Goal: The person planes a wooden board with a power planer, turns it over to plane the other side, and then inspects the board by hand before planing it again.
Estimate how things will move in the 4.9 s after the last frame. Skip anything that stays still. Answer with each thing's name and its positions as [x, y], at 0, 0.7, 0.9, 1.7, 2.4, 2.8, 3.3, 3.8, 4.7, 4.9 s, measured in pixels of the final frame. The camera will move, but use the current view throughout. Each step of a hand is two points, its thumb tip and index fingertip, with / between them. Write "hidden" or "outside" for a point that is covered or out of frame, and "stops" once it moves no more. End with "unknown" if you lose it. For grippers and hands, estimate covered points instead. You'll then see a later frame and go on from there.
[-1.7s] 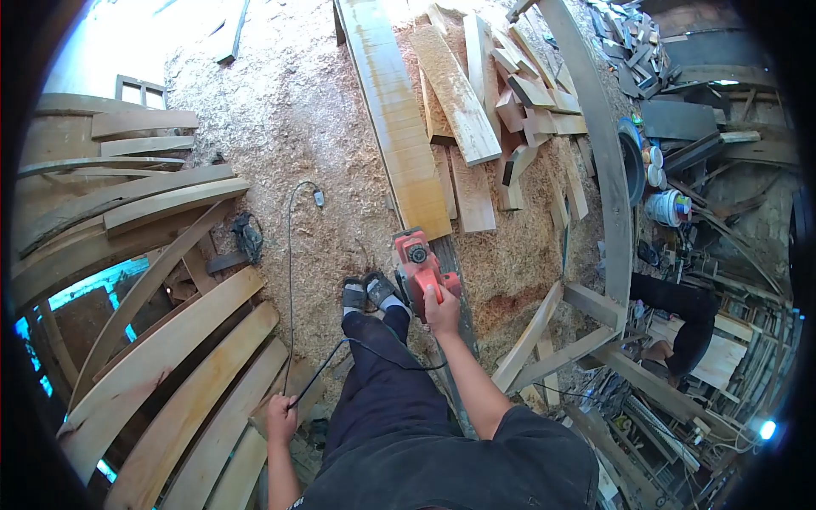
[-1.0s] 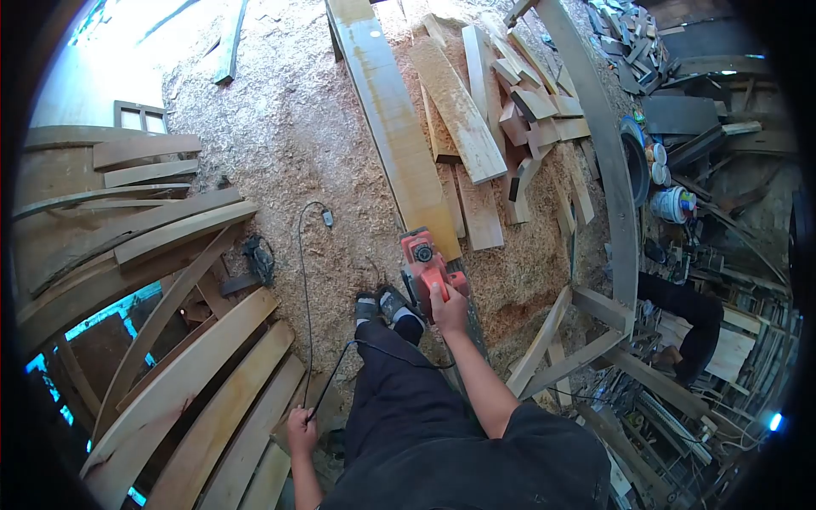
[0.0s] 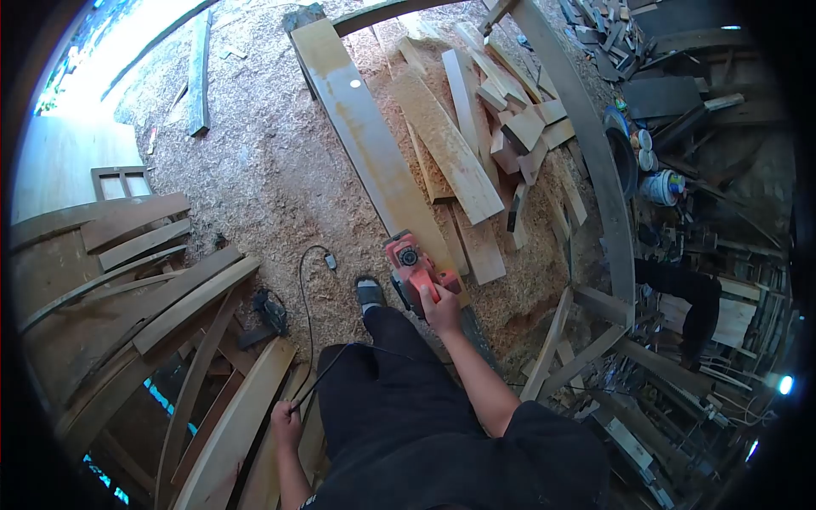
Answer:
red electric hand planer: [414, 272] [393, 230] [384, 210] [346, 127] [322, 82] [312, 61] [304, 37] [298, 22] outside outside
black power cord: [328, 366] [298, 331] [288, 313] [248, 228] [223, 186] [210, 156] [205, 123] [209, 92] [199, 79] [183, 88]
left hand: [296, 404]/[293, 414] [259, 367]/[256, 380] [251, 349]/[247, 362] [206, 267]/[202, 275] [184, 221]/[179, 230] [173, 184]/[169, 194] [167, 145]/[161, 154] [174, 108]/[164, 117] [156, 108]/[152, 120] [142, 115]/[137, 130]
right hand: [424, 285]/[425, 289] [402, 239]/[404, 244] [394, 220]/[396, 227] [353, 134]/[357, 150] [327, 83]/[332, 97] [317, 61]/[321, 76] [306, 37]/[310, 51] [300, 19]/[304, 33] outside outside

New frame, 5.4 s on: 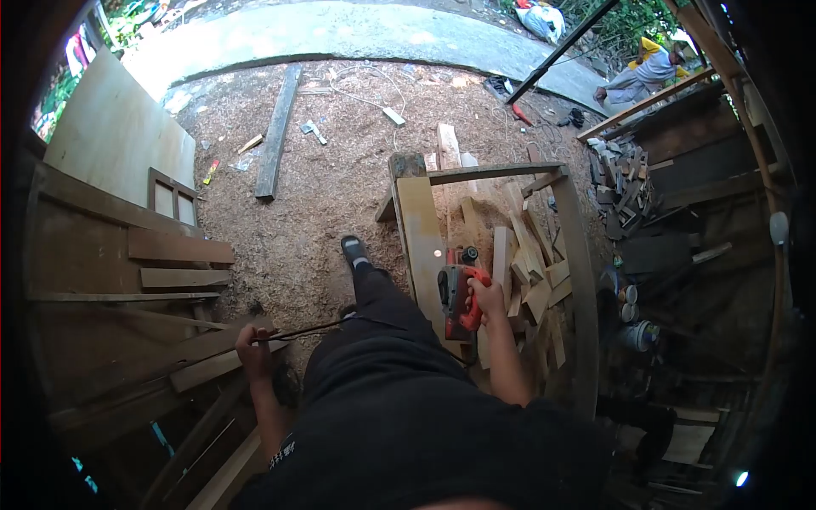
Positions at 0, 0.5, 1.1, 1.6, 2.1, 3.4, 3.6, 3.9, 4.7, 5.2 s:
red electric hand planer: [462, 296] [487, 382] [504, 494] outside outside [484, 456] [483, 451] [480, 442] [480, 429] [476, 411]
black power cord: [309, 330] [332, 426] outside outside outside outside outside [446, 503] [438, 487] [425, 472]
left hand: [263, 325]/[255, 341] [283, 427]/[276, 430] outside outside outside outside outside [424, 504]/outside [414, 489]/[399, 502] [397, 478]/[386, 490]
right hand: [470, 279]/[470, 283] [495, 370]/[493, 373] [512, 489]/[510, 486] outside outside [490, 456]/[488, 463] [488, 452]/[486, 459] [486, 446]/[483, 452] [486, 436]/[482, 441] [482, 419]/[477, 418]

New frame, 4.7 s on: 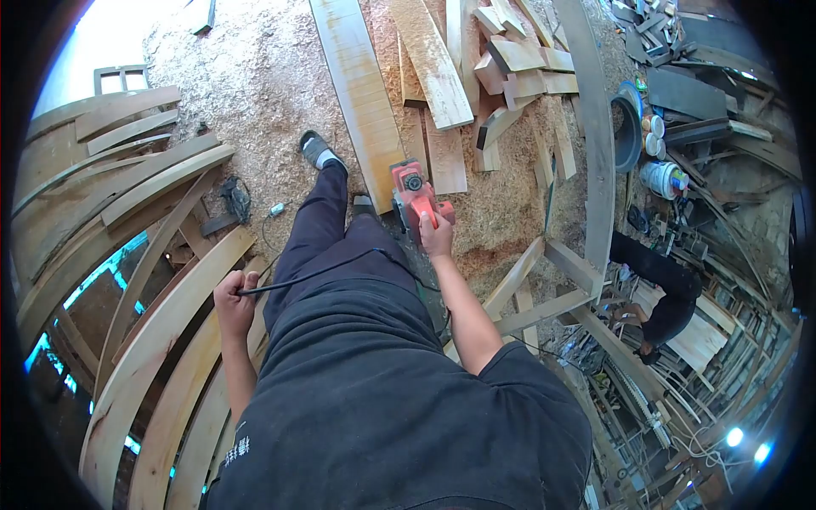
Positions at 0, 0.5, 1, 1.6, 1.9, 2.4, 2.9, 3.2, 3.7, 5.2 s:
red electric hand planer: [416, 200] [406, 169] [395, 134] [378, 91] [372, 73] [364, 44] outside outside outside outside
black power cord: [306, 277] [281, 244] [250, 198] [225, 150] [224, 127] [214, 89] [212, 27] outside outside outside
left hand: [255, 271]/[238, 295] [229, 247]/[215, 270] [202, 195]/[182, 216] [177, 152]/[160, 173] [170, 138]/[153, 160] [164, 102]/[146, 122] [167, 36]/[147, 52] outside/[156, 14] outside outside
right hand: [424, 212]/[422, 224] [414, 180]/[412, 183] [401, 144]/[400, 151] [389, 97]/[386, 113] [383, 76]/[381, 93] [373, 45]/[373, 61] [363, 1]/[360, 16] outside outside outside

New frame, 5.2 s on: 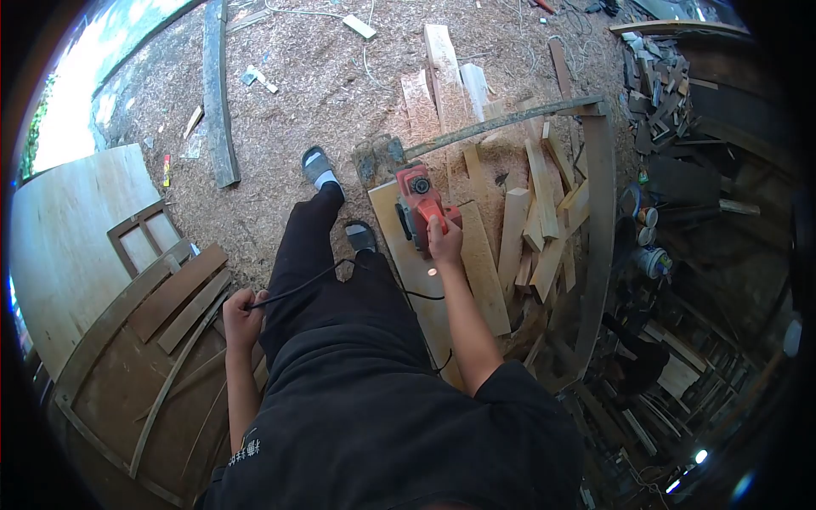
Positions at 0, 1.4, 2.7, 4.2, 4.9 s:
red electric hand planer: [422, 207] [469, 335] [480, 429] [470, 416] [466, 402]
black power cord: [312, 279] [327, 416] [409, 473] [430, 470] [423, 463]
left hand: [264, 292]/[248, 310] [275, 424]/[266, 434] [385, 479]/[376, 484] [408, 476]/[401, 482] [403, 471]/[395, 478]
right hand: [433, 215]/[430, 228] [491, 317]/[478, 326] [491, 424]/[485, 424] [475, 419]/[472, 421] [471, 407]/[468, 409]

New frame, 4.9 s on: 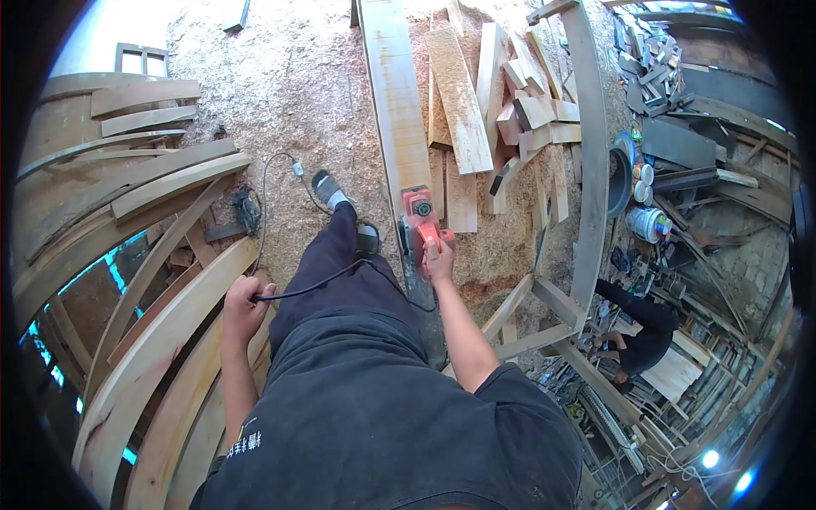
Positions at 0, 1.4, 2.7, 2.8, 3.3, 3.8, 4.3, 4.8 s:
red electric hand planer: [422, 227] [406, 134] [389, 30] [390, 28] outside outside outside outside
black power cord: [319, 283] [274, 197] [282, 10] [282, 5] outside outside outside outside
left hand: [272, 288]/[253, 300] [227, 211]/[206, 225] [234, 21]/[211, 29] [235, 15]/[213, 22] outside outside outside outside
right hand: [430, 236]/[425, 246] [418, 132]/[411, 147] [401, 31]/[396, 44] [402, 27]/[397, 40] outside/[389, 3] outside outside outside

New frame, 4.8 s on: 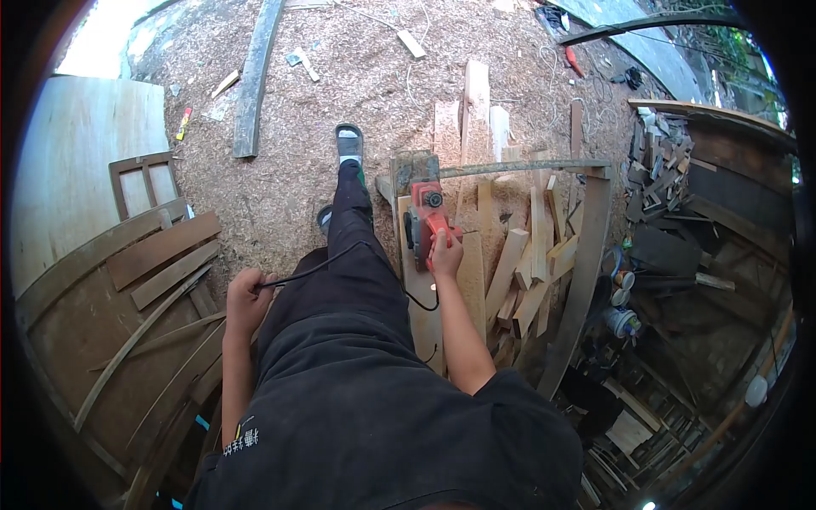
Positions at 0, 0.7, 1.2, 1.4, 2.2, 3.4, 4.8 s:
red electric hand planer: [430, 223] [429, 190] [446, 177] [447, 214] [415, 268] [413, 235] [447, 260]
black power cord: [321, 265] [310, 241] [296, 240] [299, 261] [321, 301] [321, 272] [336, 291]
left hand: [273, 277]/[256, 289] [265, 262]/[248, 274] [253, 264]/[239, 276] [252, 273]/[237, 287] [275, 302]/[258, 314] [275, 280]/[257, 291] [295, 290]/[274, 299]
right hand: [442, 228]/[433, 236] [443, 193]/[433, 204] [469, 172]/[454, 181] [469, 207]/[455, 218] [429, 275]/[420, 286] [422, 245]/[415, 253] [462, 266]/[449, 273]

